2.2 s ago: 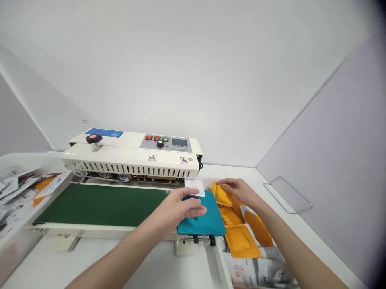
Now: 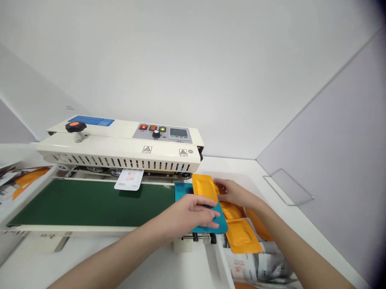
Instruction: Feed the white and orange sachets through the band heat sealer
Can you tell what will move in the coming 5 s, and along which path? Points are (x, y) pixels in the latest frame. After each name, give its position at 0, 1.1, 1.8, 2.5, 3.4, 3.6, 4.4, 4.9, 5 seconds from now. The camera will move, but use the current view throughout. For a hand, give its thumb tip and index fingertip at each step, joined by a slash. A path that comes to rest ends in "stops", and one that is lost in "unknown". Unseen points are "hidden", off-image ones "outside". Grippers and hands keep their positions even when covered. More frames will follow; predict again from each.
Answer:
orange sachet: (204, 189) (207, 191) (216, 197) (205, 187) (165, 184) stops
orange sachet: hidden (224, 181) (227, 193) (221, 191) (231, 186) (224, 191) (211, 185) (208, 185) (208, 185)
left hand: (219, 212)/(218, 205) (221, 212)/(222, 210) (214, 215)/(224, 218) (206, 188)/(210, 194) (214, 203)/(217, 201) (218, 205)/(223, 203) (212, 199)/(217, 196) (210, 198)/(213, 195) (209, 198)/(213, 194)
right hand: (216, 196)/(212, 189) (227, 175)/(223, 174) (223, 187)/(219, 185) (223, 187)/(219, 186) (228, 177)/(225, 173) (222, 182)/(220, 181) (220, 183)/(214, 177) (223, 176)/(216, 174) (222, 178)/(217, 176)

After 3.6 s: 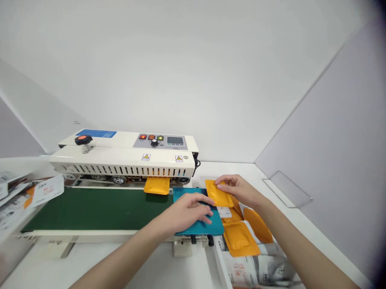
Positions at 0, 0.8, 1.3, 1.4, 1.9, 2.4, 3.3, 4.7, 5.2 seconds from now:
orange sachet: (219, 193) (197, 187) (196, 187) (197, 187) (197, 189) (198, 189) (205, 190) (71, 187) (71, 187)
white sachet with red print: hidden hidden hidden hidden hidden hidden (216, 185) (223, 178) (212, 188)
left hand: (212, 206)/(217, 204) (207, 201)/(212, 199) (205, 200)/(209, 197) (205, 200)/(208, 197) (205, 200)/(209, 197) (204, 199)/(208, 197) (203, 195)/(207, 194) (209, 205)/(213, 201) (213, 203)/(214, 194)
right hand: (217, 185)/(216, 185) (215, 186)/(210, 180) (218, 179)/(212, 178) (217, 182)/(214, 180) (221, 206)/(213, 190) (216, 197)/(216, 189) (219, 186)/(219, 188) (230, 176)/(226, 172) (222, 192)/(211, 177)

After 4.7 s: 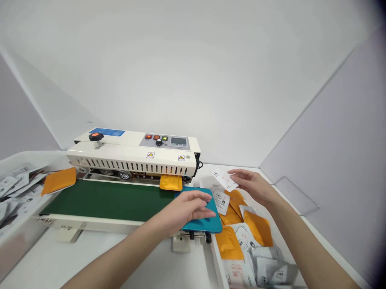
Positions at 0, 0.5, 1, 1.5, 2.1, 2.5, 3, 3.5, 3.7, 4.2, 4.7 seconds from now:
white sachet with red print: (224, 179) (212, 187) (213, 190) (207, 188) (207, 188) (207, 189) (208, 189) (200, 185) (194, 186) (183, 184) (137, 180)
white sachet with black print: (221, 201) (221, 201) (221, 201) (221, 201) (221, 201) (219, 202) (216, 199) (214, 195) (214, 196) (217, 181) (202, 187)
left hand: (208, 202)/(212, 199) (212, 201)/(214, 193) (211, 202)/(214, 195) (211, 201)/(214, 195) (210, 202)/(214, 196) (209, 202)/(213, 196) (210, 202)/(214, 195) (206, 201)/(205, 191) (202, 201)/(198, 190) (198, 201)/(192, 186) (211, 208)/(216, 203)
right hand: (231, 177)/(227, 174) (222, 192)/(212, 177) (220, 183)/(215, 179) (219, 182)/(216, 180) (228, 198)/(226, 192) (225, 206)/(228, 204) (220, 192)/(220, 193) (219, 191)/(220, 191) (219, 191)/(220, 191) (225, 175)/(225, 178) (217, 185)/(215, 185)

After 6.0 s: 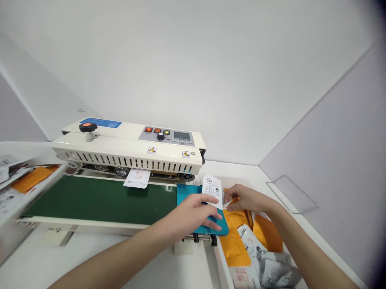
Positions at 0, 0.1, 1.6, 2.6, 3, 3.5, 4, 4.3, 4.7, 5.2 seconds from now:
white sachet with black print: (212, 191) (213, 191) (214, 192) (217, 188) (200, 183) (185, 182) stops
white sachet with red print: hidden hidden (225, 188) (222, 194) (223, 192) (233, 184) (217, 189) (215, 192) (212, 191) (211, 191)
left hand: (217, 206)/(218, 201) (217, 206)/(218, 202) (219, 207)/(218, 200) (213, 200)/(218, 197) (200, 194)/(203, 189) (195, 201)/(198, 191) (217, 204)/(220, 204) (217, 204)/(220, 206) (214, 202)/(218, 204) (214, 201)/(219, 204)
right hand: (229, 208)/(227, 206) (226, 199)/(226, 197) (223, 187)/(223, 187) (224, 192)/(221, 188) (230, 187)/(224, 183) (237, 176)/(232, 169) (227, 183)/(223, 178) (225, 181)/(220, 179) (217, 196)/(210, 187) (224, 179)/(223, 177)

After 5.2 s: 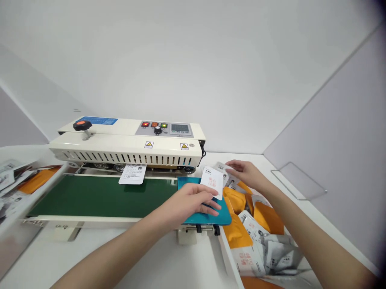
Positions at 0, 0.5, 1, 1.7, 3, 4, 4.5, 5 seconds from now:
white sachet with red print: (212, 182) (211, 183) (211, 182) (207, 180) (179, 176) (83, 172) stops
white sachet with black print: (224, 172) (233, 168) (229, 201) (229, 201) (238, 182) (215, 182) stops
white sachet with black print: hidden (242, 176) (240, 204) (240, 204) (240, 204) (229, 197) (232, 188) (233, 185)
left hand: (214, 192)/(220, 194) (214, 193)/(220, 195) (216, 195)/(220, 195) (213, 192)/(216, 190) (190, 191)/(194, 180) (219, 195)/(221, 191) (219, 194)/(221, 191) (217, 191)/(221, 191)
right hand: (226, 169)/(224, 168) (239, 159)/(237, 156) (223, 193)/(226, 195) (221, 184)/(225, 188) (234, 169)/(231, 173) (229, 196)/(227, 190) (226, 180)/(224, 181) (227, 171)/(223, 173)

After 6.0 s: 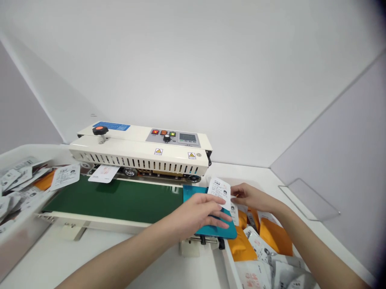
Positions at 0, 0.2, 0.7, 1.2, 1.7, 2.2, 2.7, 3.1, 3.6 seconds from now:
white sachet with black print: (219, 193) (218, 192) (218, 192) (213, 188) (195, 183) (180, 182) stops
white sachet with black print: (233, 210) (231, 208) (232, 212) (232, 216) (228, 192) (228, 189) (222, 198) (219, 197) (216, 190)
left hand: (223, 205)/(225, 202) (222, 206)/(226, 203) (223, 206)/(224, 201) (220, 204)/(219, 195) (199, 196)/(199, 186) (221, 209)/(223, 201) (231, 217)/(235, 222) (227, 214)/(233, 220) (223, 205)/(227, 206)
right hand: (230, 200)/(225, 200) (229, 201)/(224, 200) (228, 205)/(219, 203) (230, 205)/(223, 203) (234, 183)/(232, 189) (239, 182)/(233, 184) (232, 191)/(223, 190) (229, 191)/(220, 190) (232, 203)/(225, 194)

